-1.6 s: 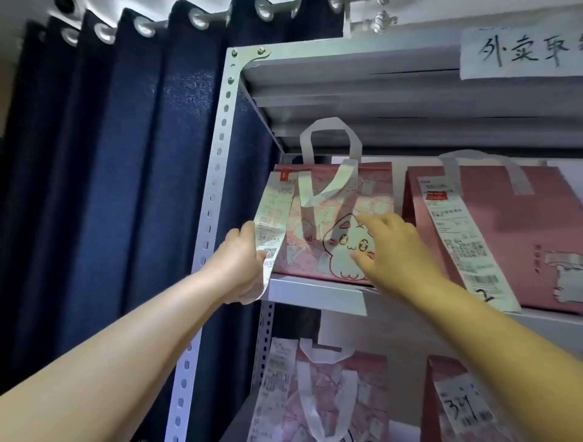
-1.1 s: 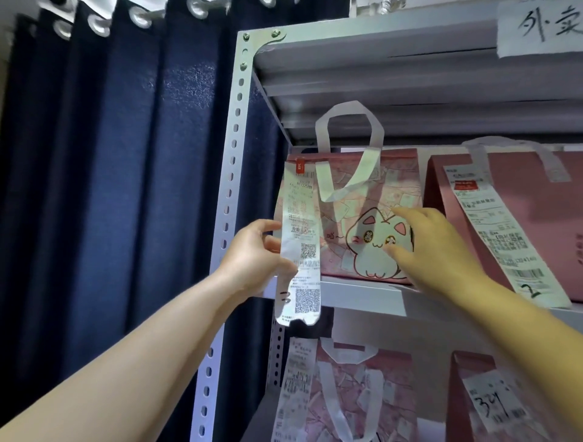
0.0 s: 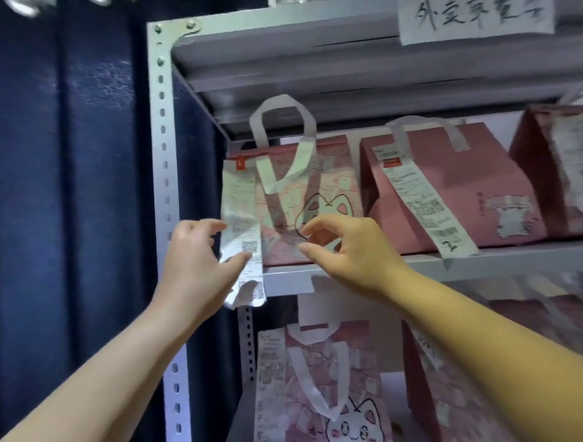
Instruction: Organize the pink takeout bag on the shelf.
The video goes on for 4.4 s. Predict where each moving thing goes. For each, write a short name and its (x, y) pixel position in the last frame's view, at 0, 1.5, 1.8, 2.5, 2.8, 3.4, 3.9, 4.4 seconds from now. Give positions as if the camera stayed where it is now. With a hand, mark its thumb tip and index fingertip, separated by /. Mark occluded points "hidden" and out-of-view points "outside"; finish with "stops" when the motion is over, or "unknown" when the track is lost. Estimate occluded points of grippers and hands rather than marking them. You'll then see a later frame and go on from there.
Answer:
left hand: (248, 251)/(231, 223) (414, 232)/(411, 219) (413, 229)/(409, 219) outside/(573, 187) outside outside/(570, 193) (579, 203)/(581, 191) outside
right hand: (299, 241)/(299, 232) (445, 239)/(438, 215) (444, 236)/(439, 213) outside outside outside outside outside

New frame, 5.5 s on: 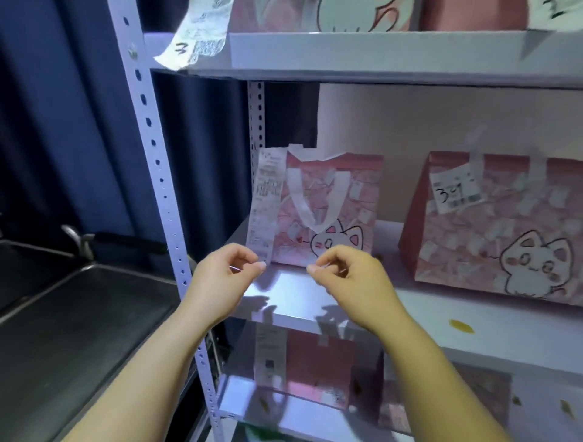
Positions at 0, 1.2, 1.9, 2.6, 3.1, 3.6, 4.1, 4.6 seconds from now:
left hand: (264, 262)/(261, 263) (256, 249)/(258, 241) (294, 282)/(294, 286) (445, 239)/(444, 220) (442, 234)/(432, 204) (494, 235)/(495, 221) outside outside
right hand: (310, 266)/(317, 271) (278, 254)/(272, 244) (335, 280)/(332, 275) (506, 261)/(506, 258) (529, 259)/(529, 249) (573, 269)/(579, 262) outside outside

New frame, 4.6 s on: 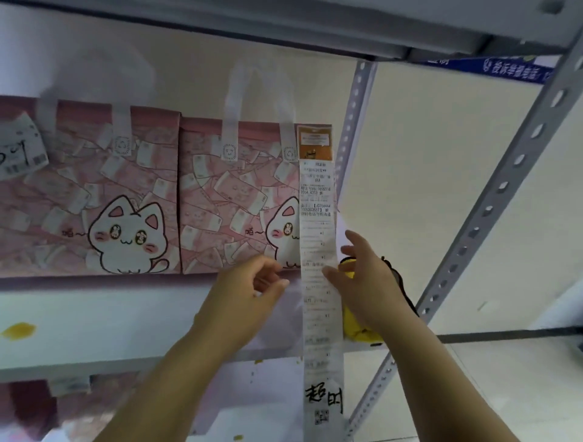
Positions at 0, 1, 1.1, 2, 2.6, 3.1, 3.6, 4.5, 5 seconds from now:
pink cat-print takeout bag with long receipt and orange tag: (251, 196) (251, 196) (251, 196) (251, 196) (255, 199) (292, 175) (282, 212) hidden hidden
left hand: (285, 279)/(285, 271) (333, 387)/(323, 383) (342, 406)/(334, 400) (240, 229)/(232, 220) (217, 202)/(200, 171) (219, 182)/(210, 174) (181, 219)/(178, 208) unknown
right hand: (323, 262)/(344, 226) (347, 350)/(349, 316) (347, 357)/(352, 322) (317, 226)/(330, 205) (326, 193)/(330, 200) (379, 177)/(375, 185) (398, 203)/(397, 209) unknown

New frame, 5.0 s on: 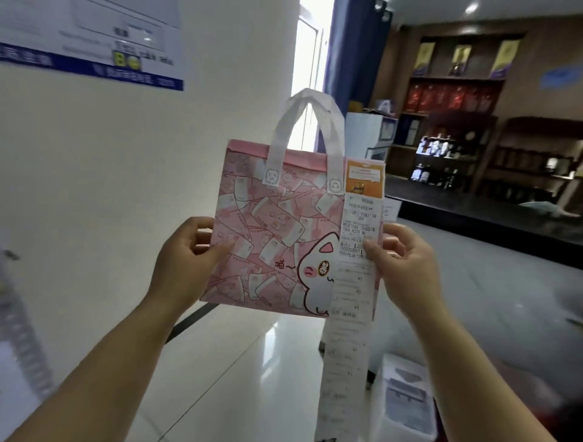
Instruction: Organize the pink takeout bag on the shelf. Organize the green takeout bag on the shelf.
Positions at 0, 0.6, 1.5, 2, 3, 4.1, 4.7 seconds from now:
pink cat-print takeout bag with long receipt and orange tag: (293, 232) (392, 181) (398, 161) (397, 159) (398, 162) hidden hidden
left hand: (232, 235)/(224, 225) (347, 189)/(343, 185) (371, 170)/(370, 162) (370, 170)/(365, 162) (332, 212)/(328, 211) unknown
right hand: (366, 238)/(368, 229) (429, 194)/(434, 189) (421, 174)/(425, 164) (417, 174)/(421, 166) (366, 205)/(369, 206) outside unknown

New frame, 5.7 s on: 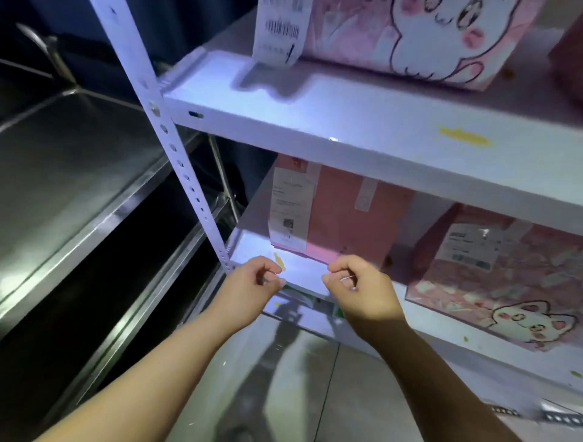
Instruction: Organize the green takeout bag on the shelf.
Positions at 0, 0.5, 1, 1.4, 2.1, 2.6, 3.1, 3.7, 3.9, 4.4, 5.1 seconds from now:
left hand: (283, 278)/(281, 274) (278, 239)/(268, 217) (273, 238)/(270, 228) (303, 273)/(307, 271) (445, 267)/(463, 256) (443, 263)/(455, 251) (466, 317)/(472, 313) outside (425, 425)/(434, 427) (321, 353)/(323, 353) (300, 299)/(297, 297)
right hand: (324, 277)/(327, 276) (298, 250)/(304, 234) (293, 250)/(298, 233) (346, 284)/(347, 277) (481, 298)/(496, 276) (481, 298)/(485, 280) (541, 340)/(549, 327) outside outside (354, 360)/(354, 361) (318, 293)/(322, 289)

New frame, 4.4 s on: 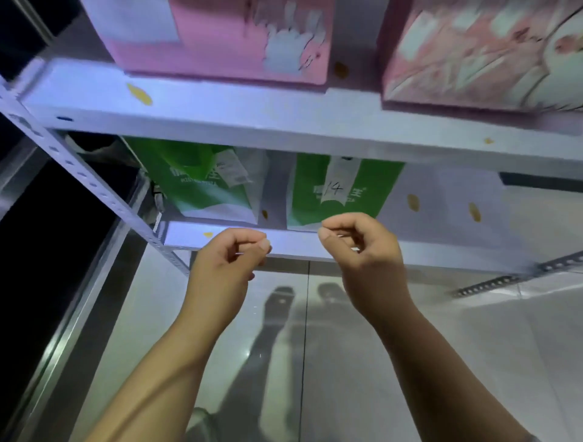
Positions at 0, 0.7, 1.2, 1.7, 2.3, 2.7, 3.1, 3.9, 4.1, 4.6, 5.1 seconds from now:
left hand: (264, 242)/(266, 240) (232, 209)/(228, 207) (227, 204)/(217, 183) (259, 221)/(256, 211) (319, 213)/(317, 205) (322, 192)/(322, 192) (313, 206)/(315, 210) (345, 245)/(345, 247) (397, 221)/(393, 226) unknown
right hand: (322, 233)/(322, 232) (255, 188)/(259, 179) (247, 171)/(242, 173) (277, 201)/(273, 203) (343, 195)/(351, 194) (350, 195)/(352, 197) (351, 207)/(351, 206) (395, 236)/(395, 241) (458, 213)/(461, 218) unknown

